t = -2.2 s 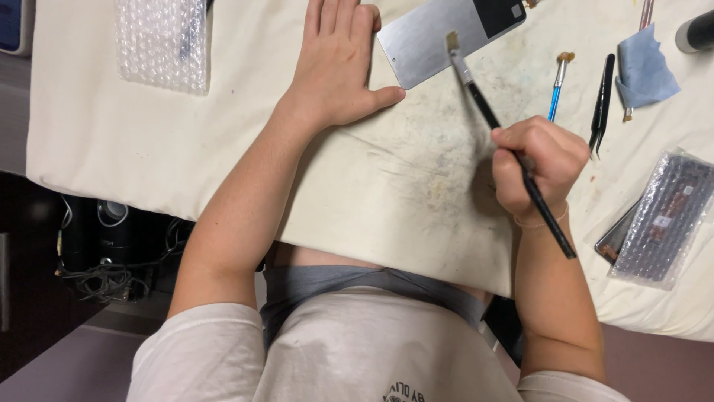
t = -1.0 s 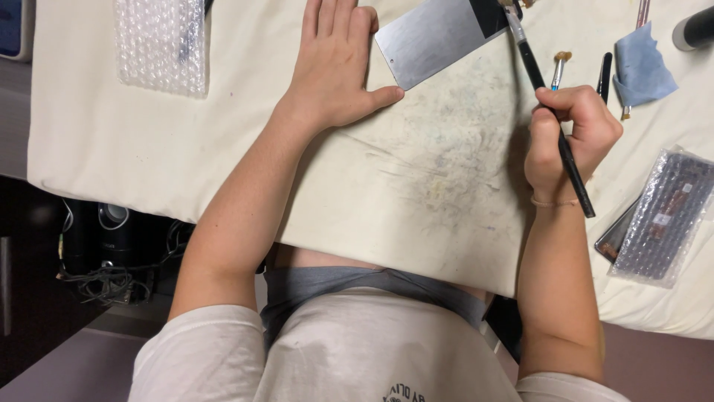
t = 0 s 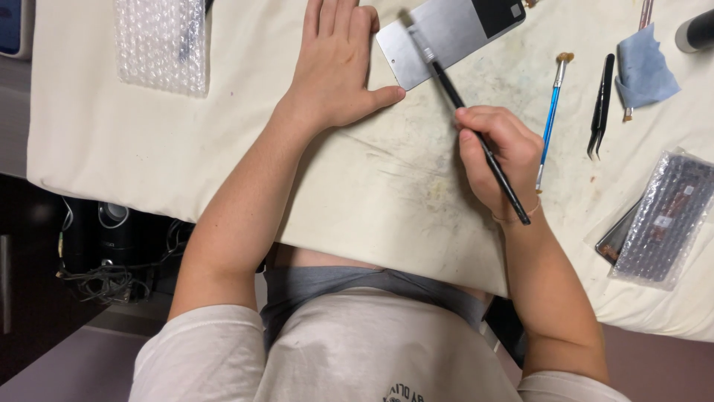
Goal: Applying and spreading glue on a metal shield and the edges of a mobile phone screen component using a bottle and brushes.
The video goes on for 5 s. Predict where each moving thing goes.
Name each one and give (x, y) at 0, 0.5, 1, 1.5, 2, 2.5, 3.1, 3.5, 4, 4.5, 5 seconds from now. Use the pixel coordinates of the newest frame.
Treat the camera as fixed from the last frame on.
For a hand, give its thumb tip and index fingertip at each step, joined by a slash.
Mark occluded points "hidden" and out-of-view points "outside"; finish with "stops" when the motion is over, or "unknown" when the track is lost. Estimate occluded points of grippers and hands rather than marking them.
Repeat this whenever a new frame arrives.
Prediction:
black-handled brush: (464, 117) (493, 108) (470, 144) (513, 152) (554, 138) (704, 95) (684, 29) (592, 56) stops
glue bottle with black label: (697, 32) (697, 32) (697, 32) (697, 32) (697, 32) (697, 32) (697, 32) (695, 31) outside outside (435, 5)
left hand: (406, 92)/(368, 36) (404, 93)/outside (407, 91)/outside (403, 92)/outside (403, 92)/outside (403, 91)/outside stops
right hand: (464, 131)/(455, 122) (491, 120)/(483, 110) (471, 149)/(462, 147) (508, 148)/(496, 142) (547, 140)/(537, 130) (686, 90)/(682, 81) outside/(699, 55) outside outside outside (479, 13)/outside

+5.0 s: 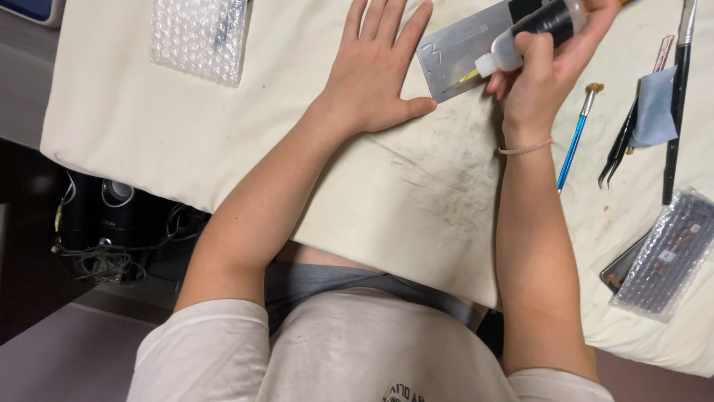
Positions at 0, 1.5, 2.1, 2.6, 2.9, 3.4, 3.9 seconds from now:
glue bottle with black label: (535, 32) (602, 34) (637, 31) (636, 35) (636, 40) (640, 43) (623, 42)
right hand: (528, 35)/outside (615, 10)/outside outside/(697, 5) (643, 10)/(684, 8) (653, 14)/(676, 16) (664, 18)/(670, 18) (645, 13)/(662, 10)

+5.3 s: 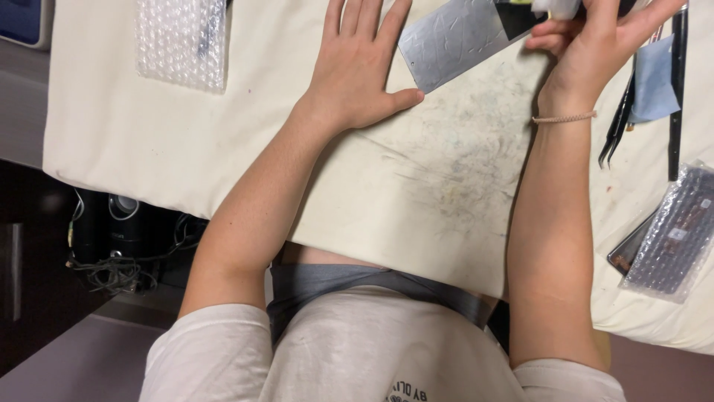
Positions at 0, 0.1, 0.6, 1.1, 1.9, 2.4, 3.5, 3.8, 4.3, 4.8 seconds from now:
glue bottle with black label: (586, 6) (579, 3) (582, 11) outside outside outside outside (713, 31) stops
blue double-ended brush: hidden hidden hidden (621, 135) (621, 135) (621, 135) (658, 59) (622, 22) outside outside
left hand: (424, 94)/outside (424, 95)/outside (424, 96)/outside (404, 3)/outside outside outside (399, 49)/outside (389, 51)/(388, 43) (391, 42)/(379, 49) (375, 27)/(367, 33)
right hand: outside outside (578, 6)/outside outside outside (695, 47)/outside outside (583, 24)/(563, 41) outside/(447, 26) outside/(439, 17)

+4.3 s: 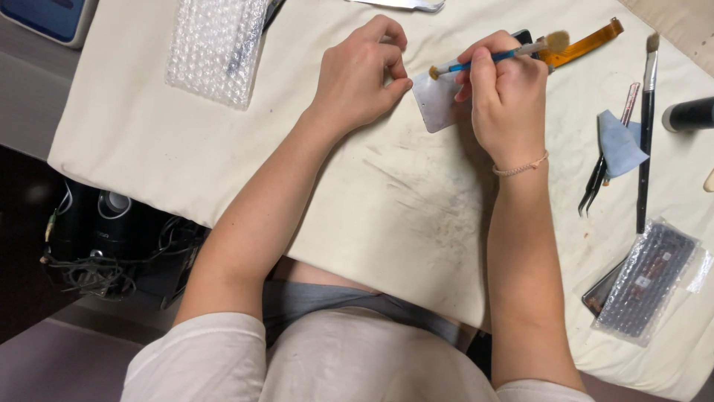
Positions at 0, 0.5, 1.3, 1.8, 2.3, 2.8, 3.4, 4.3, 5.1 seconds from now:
blue double-ended brush: (499, 57) (490, 60) (521, 47) (521, 70) (503, 78) (516, 77) (531, 59) (557, 54) (549, 69)
left hand: (406, 83)/(396, 89) (395, 70)/(387, 74) stops
right hand: (483, 51)/(460, 79) (473, 51)/(455, 71) (509, 38)/(482, 60) (497, 69)/(477, 87) (491, 73)/(474, 92) (515, 62)/(496, 83) (534, 45)/(506, 67) (575, 32)/(541, 57) (552, 52)/(526, 76)

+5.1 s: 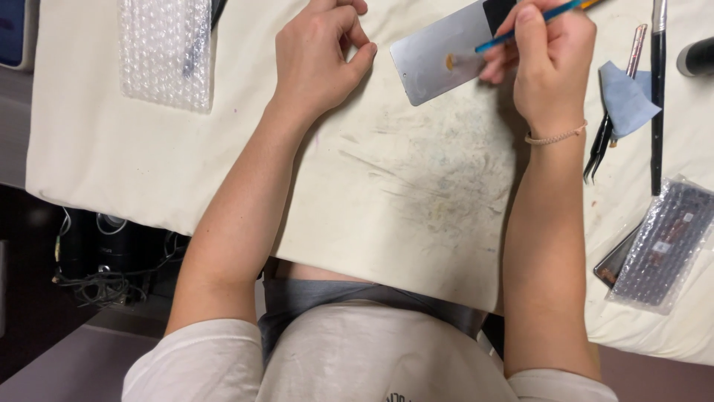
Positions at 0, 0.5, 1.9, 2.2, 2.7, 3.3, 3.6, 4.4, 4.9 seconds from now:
black-handled brush: (657, 92) (657, 92) (657, 92) (657, 92) (657, 92) (657, 92) (710, 91) (488, 167) (528, 194)
blue double-ended brush: (533, 23) (533, 31) (559, 17) (558, 18) (573, 28) (566, 141) stops
left hand: (363, 50)/(357, 55) (363, 49)/(357, 56) (363, 50)/(358, 57) (363, 49)/(357, 56) (362, 42)/(349, 7) (367, 46)/(364, 6) (380, 56)/(375, 19) (396, 95)/(424, 56) (437, 114)/(433, 115)
right hand: (533, 3)/(508, 36) (538, 3)/(514, 35) outside/(559, 34) outside/(543, 27) outside/(567, 40) (660, 144)/(681, 142) outside (503, 172)/(497, 154) (522, 190)/(511, 170)

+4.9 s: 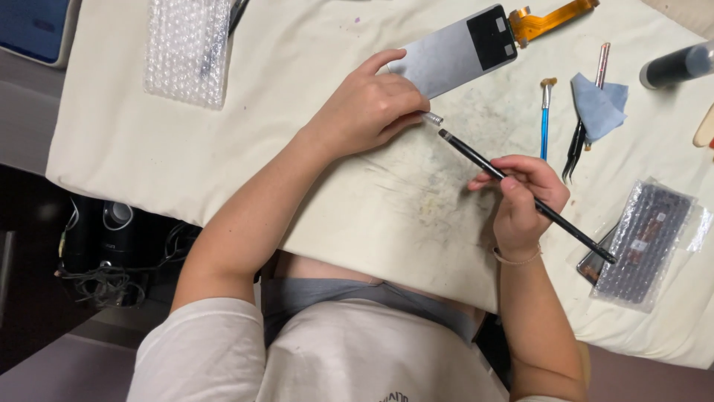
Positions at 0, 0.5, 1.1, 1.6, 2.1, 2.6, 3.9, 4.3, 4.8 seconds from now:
black-handled brush: (508, 181) (497, 168) (470, 137) (475, 122) (468, 132) (467, 143) (488, 140) (492, 152) (504, 154)
left hand: (426, 110)/(423, 111) (428, 111)/(429, 115) (406, 100)/(388, 58) (406, 110)/(386, 58) stops
right hand: (504, 181)/(494, 164) (500, 162)/(488, 157) (469, 126)/(462, 119) (472, 113)/(455, 98) (456, 117)/(451, 108) (457, 125)/(449, 118) (474, 129)/(465, 121) (475, 134)/(466, 128) (489, 138)/(478, 130)

